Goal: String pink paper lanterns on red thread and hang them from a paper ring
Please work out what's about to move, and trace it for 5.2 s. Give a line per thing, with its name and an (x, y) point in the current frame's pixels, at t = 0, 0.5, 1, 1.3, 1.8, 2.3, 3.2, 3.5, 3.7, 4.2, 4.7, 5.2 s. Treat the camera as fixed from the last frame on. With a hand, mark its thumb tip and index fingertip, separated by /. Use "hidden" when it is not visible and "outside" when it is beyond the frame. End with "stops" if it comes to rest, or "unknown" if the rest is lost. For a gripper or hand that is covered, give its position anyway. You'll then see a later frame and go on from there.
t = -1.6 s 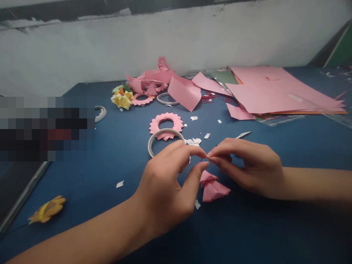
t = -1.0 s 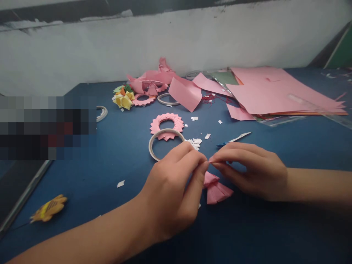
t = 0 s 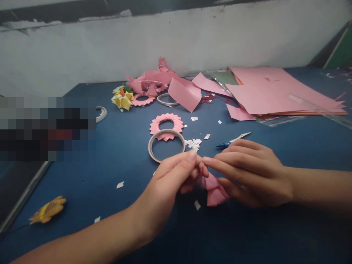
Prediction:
pink paper lanterns on red thread: (215, 191) (212, 188) (213, 186) (214, 181) (215, 181) (244, 189) (242, 189) (246, 199) (243, 196) (236, 192) (227, 173) (223, 177)
spiky pink paper ring: (167, 125) (167, 125) (167, 125) (167, 125) (167, 125) (167, 125) (177, 145) (187, 141) (192, 140) (199, 148) (180, 131) (178, 131)
thin white tape roll: (167, 146) (167, 146) (167, 146) (167, 146) (166, 142) (151, 139) (130, 136) stops
left hand: (203, 154)/(206, 178) (203, 157)/(211, 169) (201, 165)/(215, 167) (199, 174)/(213, 162) (190, 164)/(191, 163) (151, 130)/(148, 135) (184, 160)/(178, 172) (192, 158)/(193, 164) (196, 155)/(195, 165) (206, 170)/(208, 169) (179, 149)/(182, 149) (187, 147)/(186, 144)
right hand: (220, 178)/(205, 167) (216, 163)/(207, 164) (216, 155)/(209, 155) (219, 152)/(211, 150) (229, 146)/(223, 154) (214, 141)/(219, 160) (201, 161)/(200, 164) (209, 169)/(205, 172) (212, 168)/(208, 173) (220, 167)/(217, 170) (224, 141)/(220, 149) (208, 158)/(205, 160)

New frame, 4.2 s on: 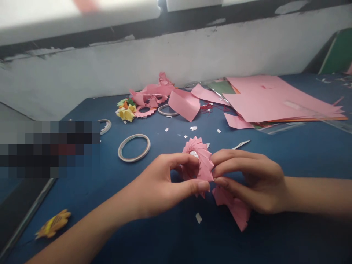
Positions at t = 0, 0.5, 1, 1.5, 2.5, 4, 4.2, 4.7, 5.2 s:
pink paper lanterns on red thread: (234, 206) (225, 185) (222, 189) (222, 192) (221, 229) (222, 219) (223, 219) (222, 219) (222, 216)
spiky pink paper ring: (196, 163) (179, 145) (178, 146) (191, 167) (182, 169) (174, 162) (174, 163) (185, 166) (185, 164)
left hand: (205, 182)/(207, 182) (180, 160)/(183, 160) (187, 159)/(187, 155) (182, 172)/(186, 173) (178, 188)/(180, 186) (177, 178)/(174, 178) (172, 178)/(176, 181) (184, 172)/(194, 172) (185, 179)/(184, 187)
right hand: (218, 180)/(215, 183) (221, 153)/(218, 161) (207, 170)/(204, 172) (212, 171)/(205, 174) (208, 180)/(211, 186) (209, 172)/(207, 174) (209, 171)/(207, 174) (208, 172)/(203, 175) (207, 172)/(202, 173)

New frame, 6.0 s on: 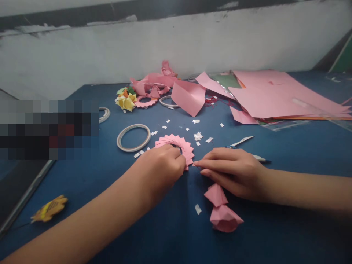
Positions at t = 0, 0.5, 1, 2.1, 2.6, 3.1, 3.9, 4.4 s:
pink paper lanterns on red thread: (222, 210) (220, 202) (218, 206) (213, 213) (212, 212) (211, 209) (205, 209) (210, 177)
spiky pink paper ring: (174, 152) (175, 155) (176, 156) (173, 154) (170, 170) (169, 147) (177, 146) (186, 154)
left hand: (178, 163)/(176, 173) (178, 160)/(178, 168) (177, 160)/(180, 168) (174, 161)/(176, 172) (172, 159)/(169, 174) (176, 163)/(179, 159) (185, 161)/(187, 154) (201, 149)/(196, 161)
right hand: (207, 172)/(195, 168) (210, 173)/(193, 169) (210, 186)/(192, 173) (213, 191)/(185, 179) (205, 184)/(183, 163) (203, 181)/(184, 162) (200, 187)/(183, 166) (227, 159)/(217, 135)

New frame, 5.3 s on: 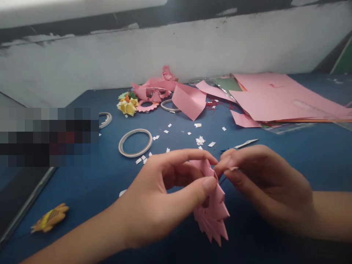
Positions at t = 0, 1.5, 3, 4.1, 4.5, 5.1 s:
pink paper lanterns on red thread: hidden (223, 204) (228, 211) (226, 212) (229, 212) (229, 221)
spiky pink paper ring: (206, 197) (189, 161) (181, 157) (176, 150) (181, 150) (184, 146)
left hand: (218, 179)/(219, 169) (203, 173)/(220, 151) (203, 174)/(208, 159) (199, 164)/(205, 152) (203, 171)/(210, 158) (188, 170)/(219, 158)
right hand: (227, 173)/(229, 171) (225, 183)/(213, 190) (230, 201)/(213, 179) (238, 210)/(214, 183) (212, 172)/(210, 181) (202, 170)/(204, 178)

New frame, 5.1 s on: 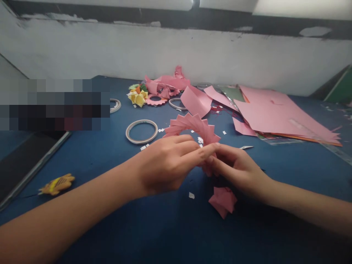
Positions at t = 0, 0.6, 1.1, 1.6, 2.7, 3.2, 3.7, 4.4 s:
pink paper lanterns on red thread: (223, 200) (217, 199) (215, 194) (216, 197) (213, 190) (210, 190) (210, 191) (214, 194)
spiky pink paper ring: (192, 137) (206, 122) (210, 119) (212, 124) (189, 133) (188, 132) (190, 130) (194, 127)
left hand: (193, 157)/(221, 150) (223, 161)/(221, 167) (217, 159)/(219, 167) (214, 156)/(211, 169) (189, 135)/(200, 136) (191, 136)/(202, 136) (197, 139)/(201, 134) (201, 140)/(206, 137)
right hand: (205, 158)/(205, 167) (215, 145)/(205, 155) (219, 145)/(210, 156) (214, 153)/(208, 154) (225, 155)/(220, 151) (222, 163)/(212, 148) (221, 166)/(209, 150) (224, 155)/(231, 152)

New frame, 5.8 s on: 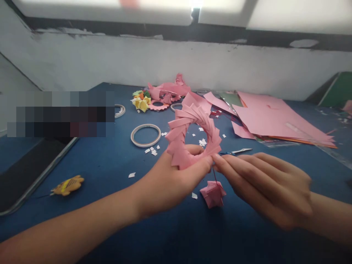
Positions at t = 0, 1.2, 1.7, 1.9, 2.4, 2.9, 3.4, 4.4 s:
pink paper lanterns on red thread: (213, 194) (209, 193) (227, 193) (222, 194) (194, 185) (195, 188) (199, 187) (201, 187)
spiky pink paper ring: (194, 136) (210, 132) (222, 123) (220, 124) (214, 129) (197, 133) (200, 139) (199, 132)
left hand: (217, 156)/(203, 179) (212, 142)/(201, 175) (228, 182)/(225, 211) (227, 182)/(223, 208) (208, 142)/(207, 164) (208, 142)/(205, 145) (212, 151)/(210, 152) (213, 146)/(210, 139)
right hand: (228, 180)/(215, 168) (214, 160)/(221, 176) (218, 149)/(214, 167) (217, 148)/(210, 165) (216, 151)/(225, 178) (218, 165)/(226, 156) (224, 179)/(217, 176) (203, 182)/(202, 186)

